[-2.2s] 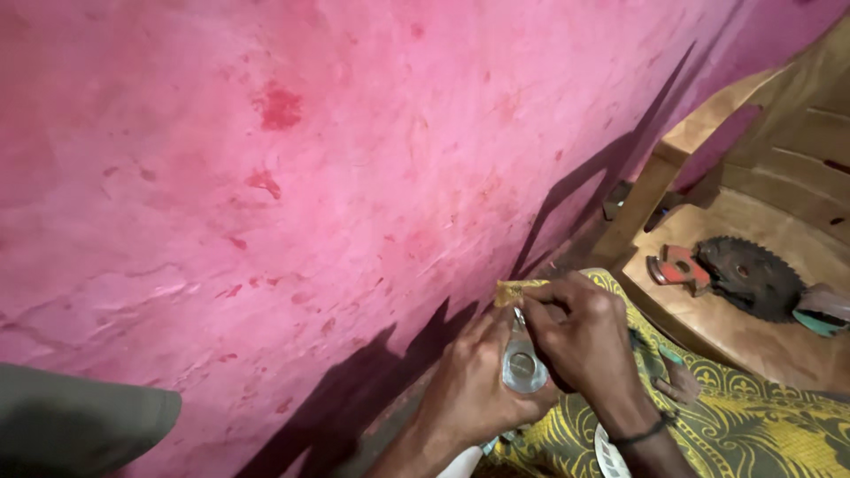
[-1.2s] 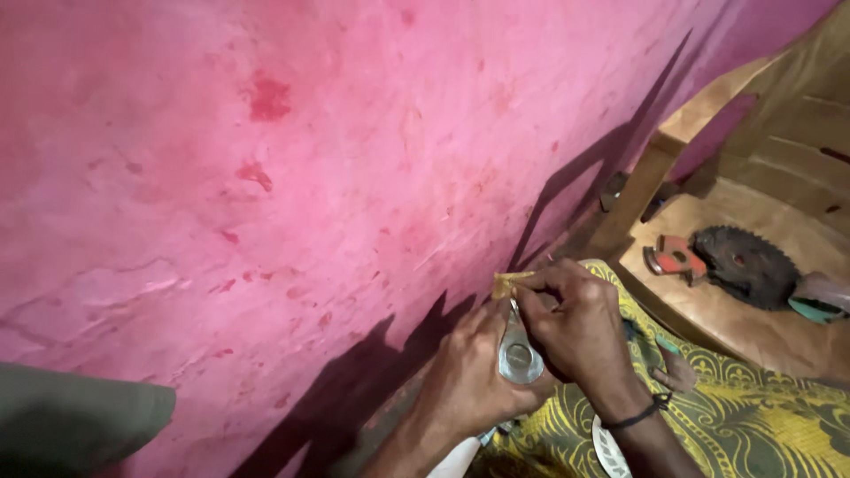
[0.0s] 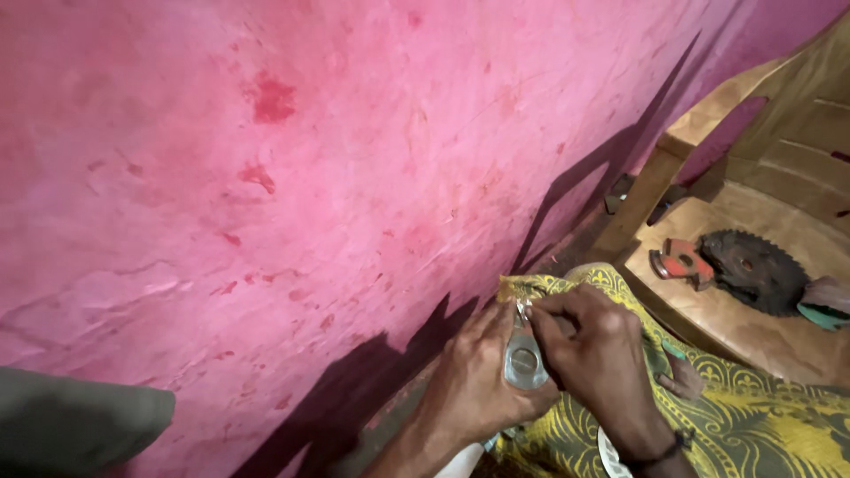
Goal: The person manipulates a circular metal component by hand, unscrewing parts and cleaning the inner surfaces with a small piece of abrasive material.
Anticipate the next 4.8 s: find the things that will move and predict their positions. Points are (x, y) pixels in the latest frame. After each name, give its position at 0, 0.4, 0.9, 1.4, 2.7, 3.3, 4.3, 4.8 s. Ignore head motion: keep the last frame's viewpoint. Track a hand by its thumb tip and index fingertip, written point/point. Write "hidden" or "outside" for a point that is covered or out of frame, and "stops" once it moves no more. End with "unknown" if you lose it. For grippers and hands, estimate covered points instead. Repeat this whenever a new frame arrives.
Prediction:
orange circular metal cutter head: (526, 360) (524, 348) (526, 355) (533, 358) (545, 378) (540, 372) (473, 373) (492, 417)
small brown sandpaper piece: hidden hidden hidden (581, 299) (608, 352) (603, 348) (482, 431) (545, 405)
left hand: (556, 387)/(508, 293) (554, 381)/(504, 289) (552, 375)/(519, 298) (559, 383)/(512, 293) (561, 409)/(533, 305) (559, 409)/(525, 302) (456, 333)/(500, 351) (474, 369)/(498, 406)
right hand: (533, 297)/(536, 288) (538, 296)/(539, 290) (535, 294)/(539, 287) (591, 292)/(586, 286) (579, 360)/(577, 371) (578, 363)/(566, 357) (479, 422)/(487, 393) (520, 410)/(511, 420)

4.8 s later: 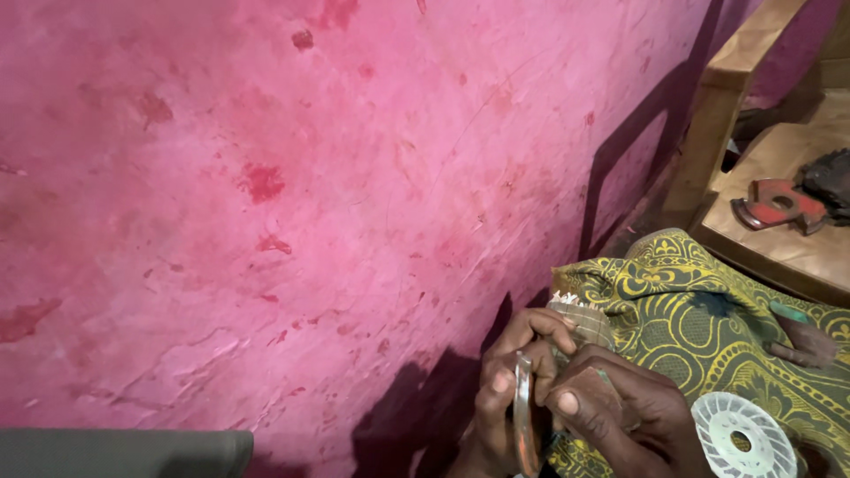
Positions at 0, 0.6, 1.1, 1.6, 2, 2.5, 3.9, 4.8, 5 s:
orange circular metal cutter head: (525, 414) (492, 377) (492, 373) (494, 376) (495, 376) (496, 376) (536, 347) (573, 342) (562, 347)
small brown sandpaper piece: (592, 393) (611, 371) (612, 359) (605, 359) (601, 361) (599, 362) (593, 367) (629, 341) (621, 345)
left hand: (489, 372)/(538, 402) (446, 333)/(486, 363) (439, 328)/(486, 363) (445, 331)/(492, 361) (447, 330)/(496, 360) (449, 332)/(497, 361) (483, 302)/(549, 273) (525, 310)/(576, 288) (480, 291)/(563, 279)
right hand: (566, 402)/(562, 413) (602, 357)/(590, 362) (606, 344)/(587, 355) (600, 341)/(583, 353) (593, 343)/(575, 353) (591, 345)/(571, 352) (600, 353)/(586, 367) (630, 334)/(607, 328) (620, 329)/(597, 338)

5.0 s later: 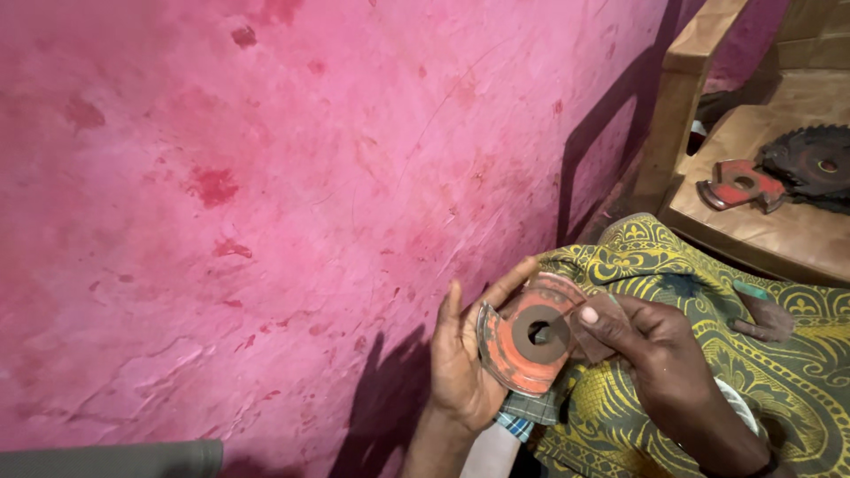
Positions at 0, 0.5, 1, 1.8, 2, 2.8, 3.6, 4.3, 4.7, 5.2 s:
orange circular metal cutter head: (534, 333) (542, 351) (535, 342) (543, 342) (546, 341) (527, 338) (514, 343) stops
small brown sandpaper piece: (594, 328) (596, 326) (594, 327) (652, 305) (683, 303) (565, 332) (521, 311) (525, 327) (515, 303) (520, 316)
left hand: (450, 282)/(533, 265) (513, 293)/(535, 278) (519, 300)/(516, 274) (528, 304)/(523, 285) (531, 306)/(521, 281) (553, 380)/(502, 275) (551, 374)/(494, 277) (546, 381)/(498, 280) stops
right hand: (592, 312)/(571, 322) (596, 307)/(574, 309) (583, 314)/(572, 326) (648, 284)/(635, 292) (677, 280)/(675, 254) (557, 344)/(545, 300) (513, 312)/(514, 288) (521, 330)/(509, 309) (523, 320)/(514, 307) (512, 319)/(500, 304)

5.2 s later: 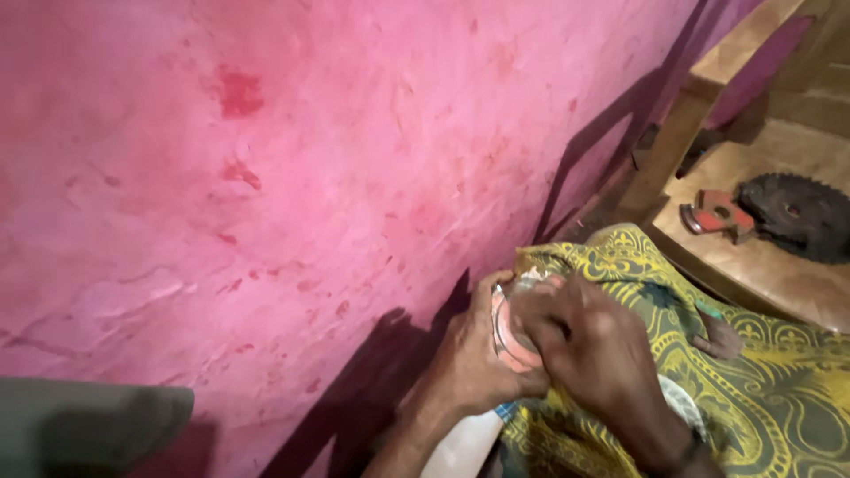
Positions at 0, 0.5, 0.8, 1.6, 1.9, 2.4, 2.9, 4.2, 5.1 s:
orange circular metal cutter head: (514, 329) (511, 322) (514, 328) (516, 335) (512, 334) (523, 326) (518, 331) (522, 324) (547, 328)
small brown sandpaper piece: (530, 307) (522, 285) (529, 308) (521, 290) (518, 286) (535, 318) (528, 291) (541, 308) (666, 290)
right hand: (521, 309)/(512, 292) (532, 313)/(525, 298) (529, 318)/(524, 308) (533, 319)/(525, 304) (528, 314)/(519, 299) (530, 323)/(532, 301) (536, 311)/(528, 296) (535, 318)/(529, 302) (645, 293)/(646, 263)

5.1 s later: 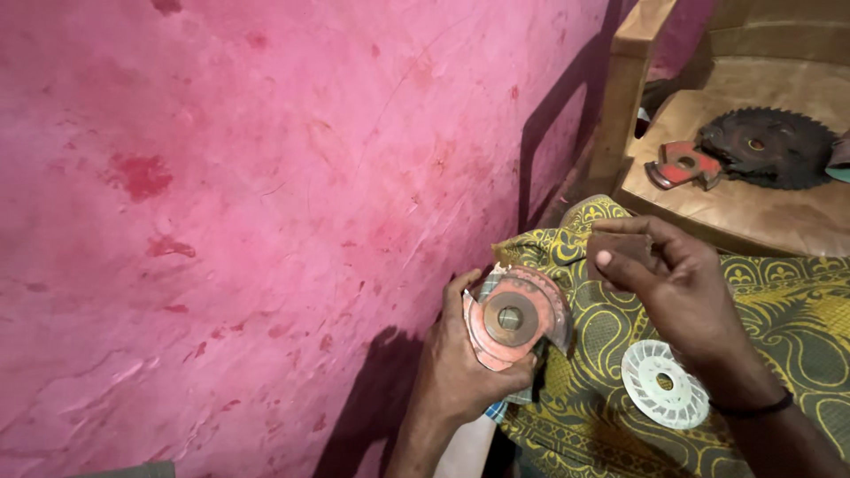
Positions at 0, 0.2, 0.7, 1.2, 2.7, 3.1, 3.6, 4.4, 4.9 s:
orange circular metal cutter head: (514, 317) (514, 316) (509, 318) (507, 320) (506, 326) (501, 329) (507, 318) (502, 322) (496, 338)
small brown sandpaper piece: (619, 254) (605, 273) (553, 289) (531, 279) (515, 285) (512, 294) (530, 279) (526, 288) (495, 309)
right hand: (600, 262)/(596, 232) (591, 284)/(581, 252) (543, 299)/(545, 268) (518, 289)/(524, 274) (510, 290)/(512, 277) (497, 294)/(505, 274) (515, 290)/(526, 273) (513, 296)/(523, 283) (488, 314)/(492, 294)

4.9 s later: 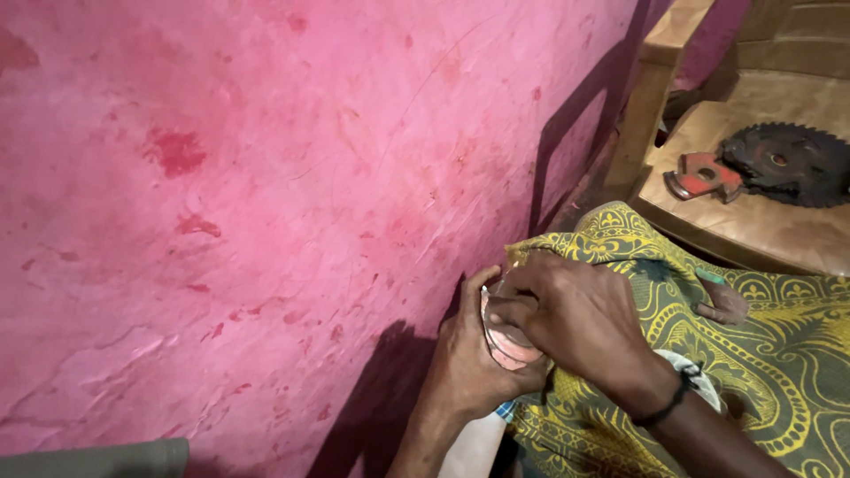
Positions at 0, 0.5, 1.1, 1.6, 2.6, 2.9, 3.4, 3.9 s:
orange circular metal cutter head: (510, 335) (521, 319) (527, 317) (527, 317) (519, 313) (513, 314) (523, 317) (511, 314)
small brown sandpaper piece: (510, 305) (551, 317) (595, 284) (600, 276) (561, 320) (539, 309) (559, 331) (538, 306)
right hand: (503, 309)/(508, 290) (530, 323)/(549, 302) (603, 280)/(591, 243) (587, 283)/(576, 272) (576, 350)/(544, 310) (574, 352)/(532, 303) (586, 343)/(533, 304) (574, 348)/(529, 302)

